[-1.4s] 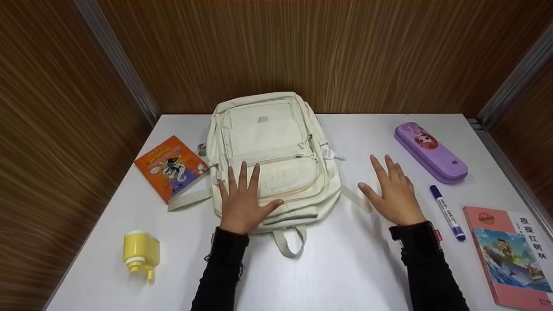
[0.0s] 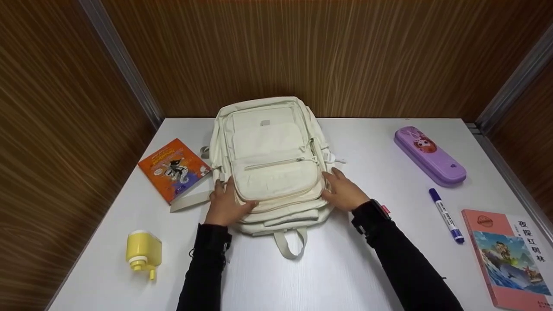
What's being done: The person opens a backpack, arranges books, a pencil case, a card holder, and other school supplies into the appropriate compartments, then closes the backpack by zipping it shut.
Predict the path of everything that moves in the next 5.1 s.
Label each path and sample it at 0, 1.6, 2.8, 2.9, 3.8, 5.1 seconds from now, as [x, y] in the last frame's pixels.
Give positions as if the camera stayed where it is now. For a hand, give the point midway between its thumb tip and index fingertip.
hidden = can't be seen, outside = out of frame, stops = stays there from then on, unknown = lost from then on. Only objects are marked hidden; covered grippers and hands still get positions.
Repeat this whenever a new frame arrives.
cream backpack: [270, 167] [295, 175] [319, 185] stops
left hand: [248, 186] [269, 196] [286, 206] [286, 206] [294, 219] [289, 232]
right hand: [327, 179] [353, 194] [377, 214] [377, 215] [393, 179] [391, 183]

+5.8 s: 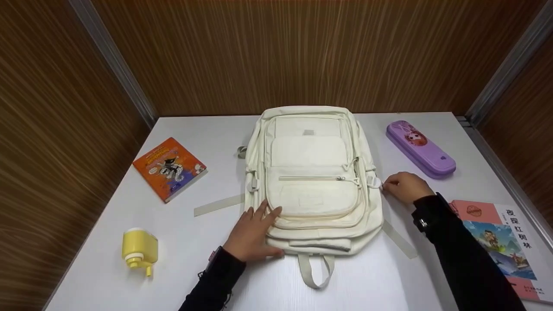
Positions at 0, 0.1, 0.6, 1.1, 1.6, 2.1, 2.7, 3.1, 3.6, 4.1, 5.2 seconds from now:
right hand: [387, 186] [387, 187] [390, 198] [392, 206] [394, 216] [396, 228] [407, 224] [407, 216] [410, 214] [404, 219] [391, 231]

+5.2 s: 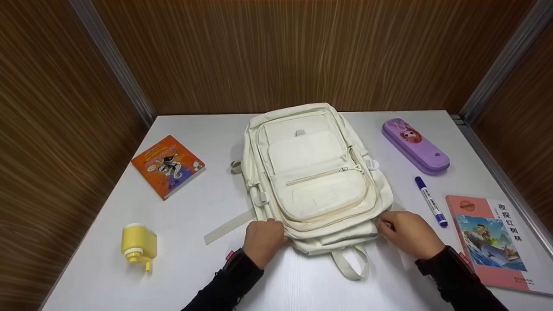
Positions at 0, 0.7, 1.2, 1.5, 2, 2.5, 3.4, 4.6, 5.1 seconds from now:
cream backpack: [314, 176] [315, 177] [315, 177] [316, 177] [309, 176] [308, 176] [304, 176] stops
left hand: [286, 236] [294, 240] [289, 226] [288, 228] [297, 231] [298, 232] [311, 233] [282, 213] [287, 214]
right hand: [386, 226] [388, 221] [395, 217] [396, 213] [394, 207] [383, 208] [366, 222] [375, 222] [380, 218]

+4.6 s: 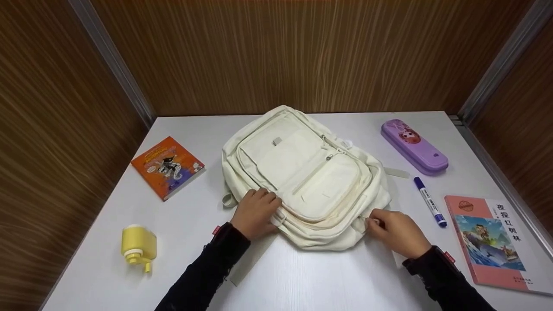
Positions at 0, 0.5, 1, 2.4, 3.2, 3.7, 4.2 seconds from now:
left hand: [282, 214] [287, 214] [289, 214] [301, 211] [273, 213] [278, 216] [285, 218]
right hand: [374, 223] [379, 218] [374, 221] [354, 247] [373, 233] [381, 224] [386, 223]

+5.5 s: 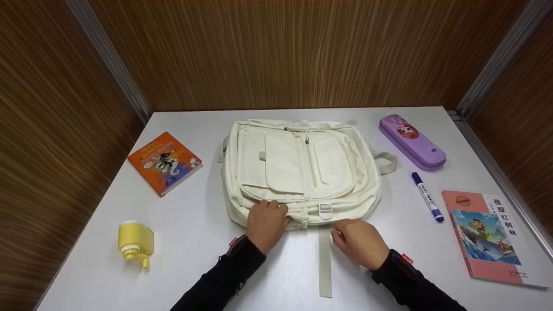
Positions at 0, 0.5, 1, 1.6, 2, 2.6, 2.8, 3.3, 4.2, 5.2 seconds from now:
left hand: [291, 214] [297, 214] [297, 216] [295, 219] [297, 219] [282, 212] [275, 209] [263, 202] [252, 191] [303, 226]
right hand: [343, 233] [325, 236] [317, 236] [370, 179] [377, 166] [373, 180] [371, 188] [365, 209] [342, 218] [372, 161]

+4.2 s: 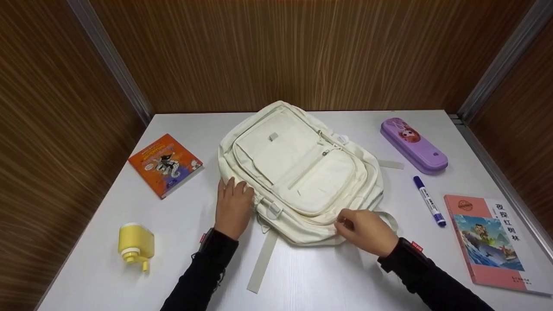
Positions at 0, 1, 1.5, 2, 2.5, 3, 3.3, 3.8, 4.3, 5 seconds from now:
left hand: [253, 194] [304, 230] [291, 223] [272, 217] [260, 204] [254, 201] [253, 200] [249, 196] [223, 176] [176, 166]
right hand: [343, 222] [373, 164] [373, 173] [367, 188] [356, 205] [350, 213] [337, 218] [327, 213] [327, 199] [329, 187]

